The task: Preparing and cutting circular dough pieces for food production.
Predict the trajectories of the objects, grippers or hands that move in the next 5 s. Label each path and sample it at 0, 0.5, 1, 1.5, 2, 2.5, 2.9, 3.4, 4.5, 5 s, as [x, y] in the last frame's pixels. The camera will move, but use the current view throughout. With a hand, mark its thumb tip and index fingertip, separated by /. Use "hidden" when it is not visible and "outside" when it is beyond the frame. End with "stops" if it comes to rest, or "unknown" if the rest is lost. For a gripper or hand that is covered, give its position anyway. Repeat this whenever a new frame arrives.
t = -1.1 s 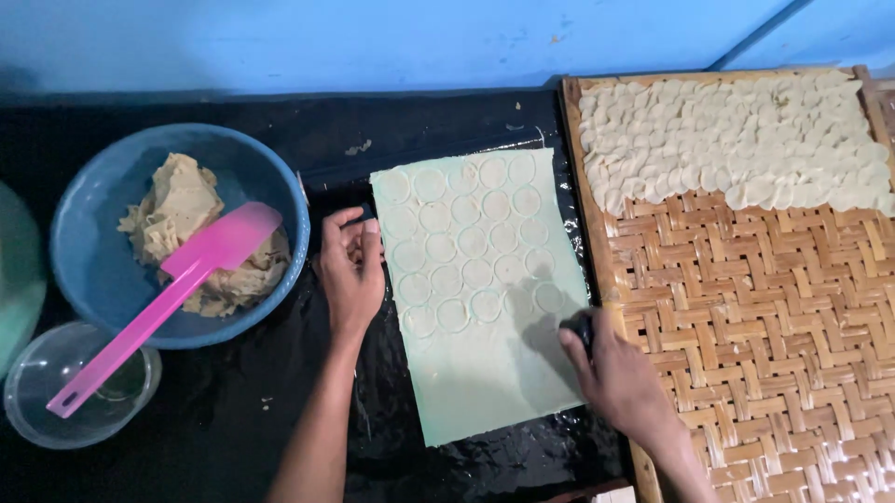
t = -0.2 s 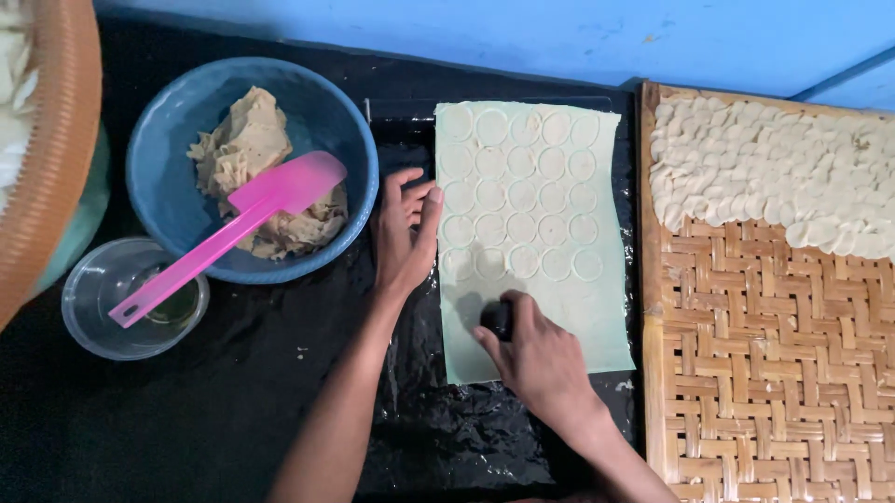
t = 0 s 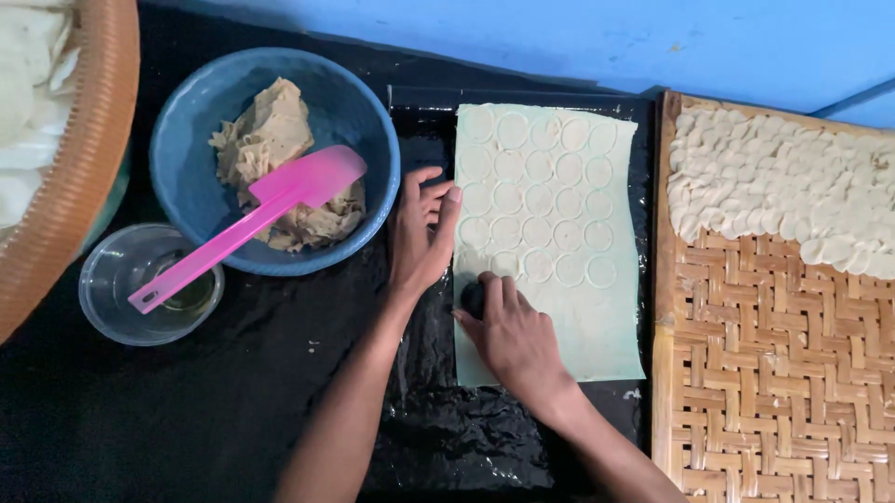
small black round dough cutter: [475, 298] [467, 295] [487, 325] [471, 328] [512, 343] [478, 362] [478, 365] [506, 298] [548, 302] [535, 296]
right hand: [457, 315]/[486, 285] [447, 311]/[477, 285] [471, 339]/[501, 307] [458, 341]/[486, 306] [493, 356]/[523, 323] [465, 379]/[494, 344] [467, 379]/[495, 343] [491, 311]/[517, 278] [530, 312]/[563, 282] [523, 300]/[553, 284]

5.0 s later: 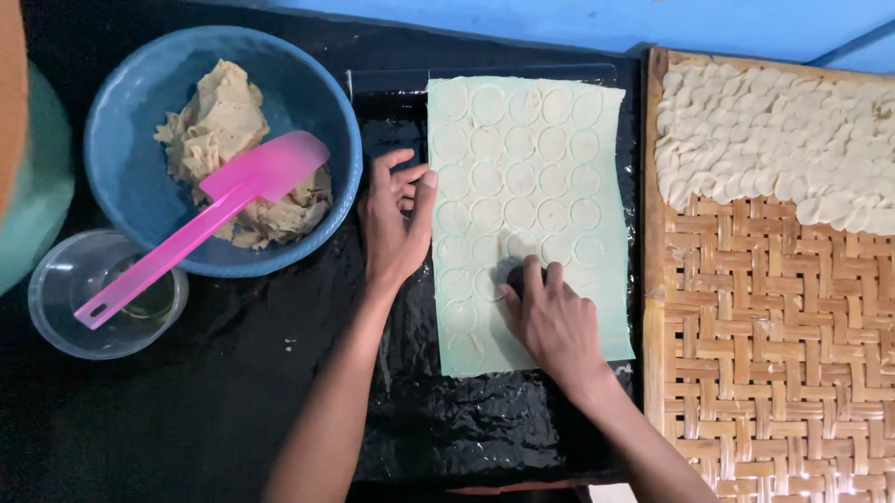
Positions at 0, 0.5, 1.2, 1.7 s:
small black round dough cutter: [520, 281] [523, 283] [563, 292] [563, 287]
right hand: [507, 286]/[539, 267] [506, 291]/[539, 272] [547, 305]/[575, 275] [543, 299]/[574, 280]

